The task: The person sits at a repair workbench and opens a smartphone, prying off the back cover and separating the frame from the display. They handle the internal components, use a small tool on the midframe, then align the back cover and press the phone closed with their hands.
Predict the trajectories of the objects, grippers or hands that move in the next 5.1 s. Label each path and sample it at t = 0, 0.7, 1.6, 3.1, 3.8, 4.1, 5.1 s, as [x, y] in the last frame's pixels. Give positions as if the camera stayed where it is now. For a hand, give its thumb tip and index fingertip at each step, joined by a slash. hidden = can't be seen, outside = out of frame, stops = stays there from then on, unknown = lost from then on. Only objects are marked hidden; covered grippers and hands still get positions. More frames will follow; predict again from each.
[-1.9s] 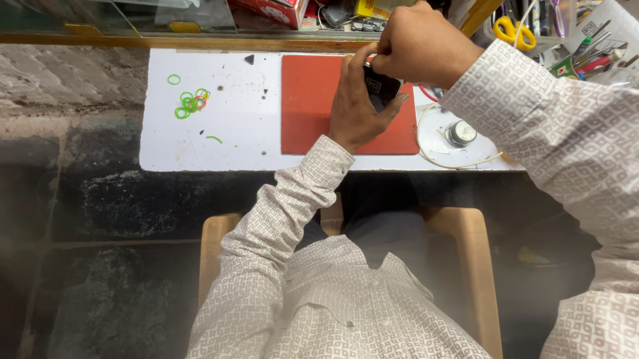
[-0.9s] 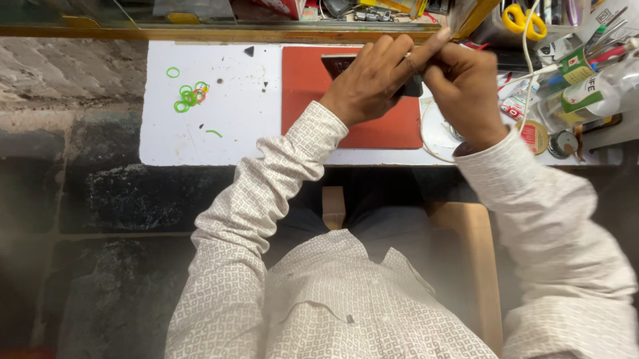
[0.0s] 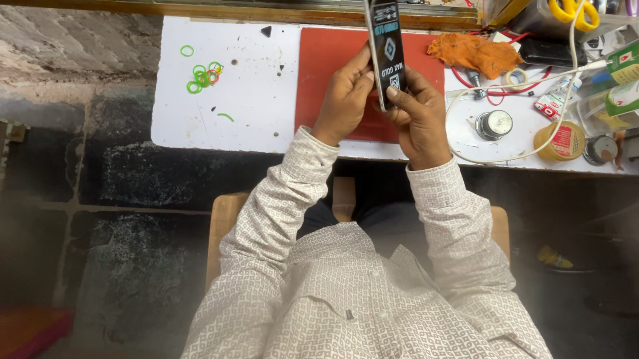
smartphone body with black display: [386, 52] [406, 53] [410, 64] [385, 70] [376, 73] [370, 89] [351, 121]
left hand: [371, 72]/[382, 40] [384, 72]/[397, 49] [383, 79]/[391, 70] [354, 36]/[358, 39] [346, 55]/[361, 51] [349, 62]/[354, 64] [307, 112]/[305, 118]
right hand: [391, 92]/[394, 67] [371, 96]/[416, 37] [370, 107]/[426, 53] [357, 117]/[410, 50] [365, 110]/[399, 42] [370, 118]/[389, 59] [370, 133]/[378, 78]

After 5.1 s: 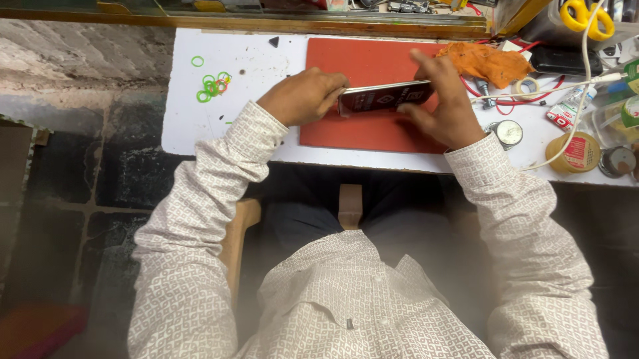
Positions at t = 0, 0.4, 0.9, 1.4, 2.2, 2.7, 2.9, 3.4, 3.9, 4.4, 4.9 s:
smartphone body with black display: [385, 98] [385, 97] [381, 97] [378, 93] [412, 81] [407, 72] [400, 72] [407, 71] [413, 64] [422, 83] [428, 82]
pale gold phone back cover: hidden hidden hidden hidden hidden hidden hidden [411, 47] [404, 60] [409, 89] [403, 81]
left hand: [344, 89]/[341, 97] [344, 91]/[335, 92] [358, 84]/[349, 96] [367, 74]/[355, 86] [394, 77]/[405, 68] [402, 65]/[402, 52] [392, 56]/[388, 52] [382, 62]/[374, 60] [410, 33]/[400, 33] [439, 48]/[430, 9] [451, 35]/[411, 7]
right hand: [403, 110]/[414, 54] [402, 103]/[413, 85] [394, 105]/[410, 71] [389, 101]/[411, 53] [391, 93]/[437, 33] [414, 79]/[421, 57] [409, 79]/[412, 44] [368, 80]/[432, 40] [394, 79]/[438, 19] [419, 85]/[417, 49] [441, 47]/[417, 44]

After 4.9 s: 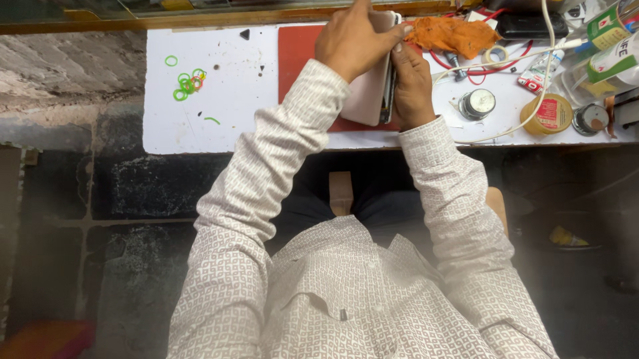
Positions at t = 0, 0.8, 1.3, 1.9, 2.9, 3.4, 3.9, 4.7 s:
smartphone body with black display: [390, 75] [391, 87] [393, 86] [388, 88] [366, 97] [368, 97] [378, 99] [378, 99]
pale gold phone back cover: [367, 76] [369, 88] [370, 87] [366, 86] [277, 70] stops
orange cloth: [454, 36] [454, 36] [454, 36] [454, 36] [454, 36] [454, 36] [443, 46] [346, 153]
left hand: [408, 28]/[371, 5] [400, 39]/[364, 30] [402, 41]/[364, 25] [397, 37]/[363, 33] [250, 56]/[237, 43] [348, 120]/[339, 69] [346, 129]/[321, 85] [338, 140]/[339, 130]
right hand: [399, 40]/[377, 40] [394, 59]/[390, 50] [402, 58]/[396, 47] [385, 76]/[398, 54] [363, 81]/[348, 72] [392, 94]/[388, 78] [480, 41]/[479, 38] [366, 150]/[365, 135]

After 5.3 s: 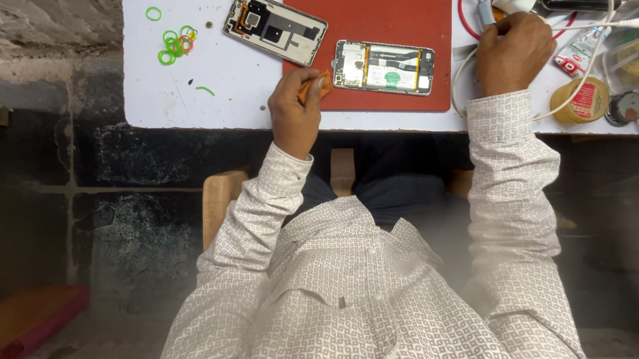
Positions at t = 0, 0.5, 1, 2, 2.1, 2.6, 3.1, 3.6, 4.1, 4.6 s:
orange cloth: [316, 87] [325, 93] [325, 90] [328, 83] [328, 82] [326, 62] [481, 21] [513, 17] stops
small blue-grey screwdriver: [485, 14] [489, 1] [458, 28] [378, 95] [378, 94] [462, 48] outside [508, 4] outside outside
left hand: [318, 79]/[315, 73] [333, 82]/[330, 82] [331, 79]/[327, 78] [335, 73]/[328, 75] [335, 73]/[328, 76] [337, 53]/[335, 53] [357, 83]/[351, 28] [348, 92]/[349, 29] [350, 91]/[353, 55] [354, 91]/[357, 48]
right hand: [494, 34]/[500, 32] [485, 1]/outside outside [356, 91]/[356, 76] [356, 91]/[356, 76] [425, 55]/[416, 57] [501, 5]/outside [519, 19]/[529, 2] [412, 63]/[417, 40] [411, 58]/[414, 35]

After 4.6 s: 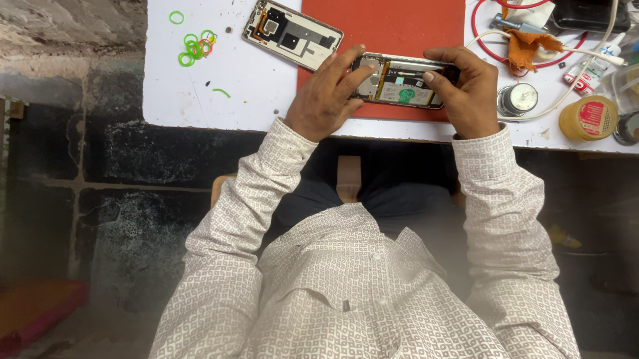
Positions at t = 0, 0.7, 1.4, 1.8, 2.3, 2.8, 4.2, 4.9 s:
smartphone body with black display: [402, 81] [412, 71] [417, 63] stops
pale gold phone back cover: [293, 36] [293, 36] [292, 29] [290, 27] [288, 23] [313, 38] [327, 77] [300, 114]
left hand: [365, 105]/[371, 64] [260, 20]/[243, 5] outside unknown
right hand: [423, 76]/[427, 54] [416, 53]/[419, 44] [301, 6]/outside [300, 2]/[305, 0] [301, 0]/outside [331, 17]/[334, 8] [340, 48]/[341, 45] [465, 137]/[466, 130]

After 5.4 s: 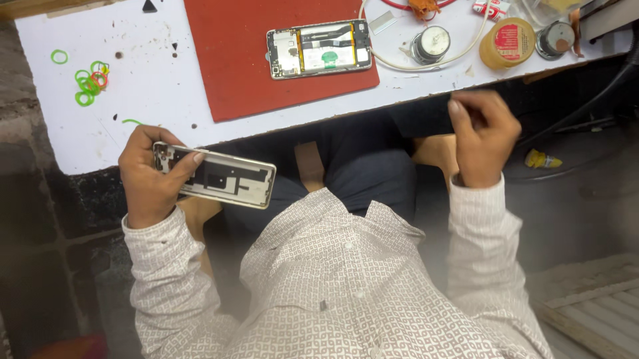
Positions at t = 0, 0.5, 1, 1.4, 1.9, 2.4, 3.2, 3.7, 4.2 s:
pale gold phone back cover: [215, 176] [220, 189] [245, 186] [259, 183] [308, 164] [309, 166] [306, 165] [296, 165] [260, 151]
small white scrap: hidden [409, 51] [406, 48] [408, 47] [306, 141] [300, 144] [297, 143] [364, 86] [436, 67]
left hand: [200, 153]/[177, 145] [208, 168]/[186, 160] [232, 165]/[212, 155] [246, 160]/[226, 152] [299, 150]/[275, 138] [300, 149]/[278, 139] [300, 147]/[278, 137] [281, 148]/[261, 139] [248, 131]/[226, 124]
right hand: [451, 104]/[457, 98] [486, 4]/outside [413, 45]/[421, 42] [415, 52]/[413, 59] [318, 141]/[316, 142] [309, 143]/[312, 144] [307, 144]/[305, 142] [372, 89]/[370, 94] [439, 82]/[435, 69]

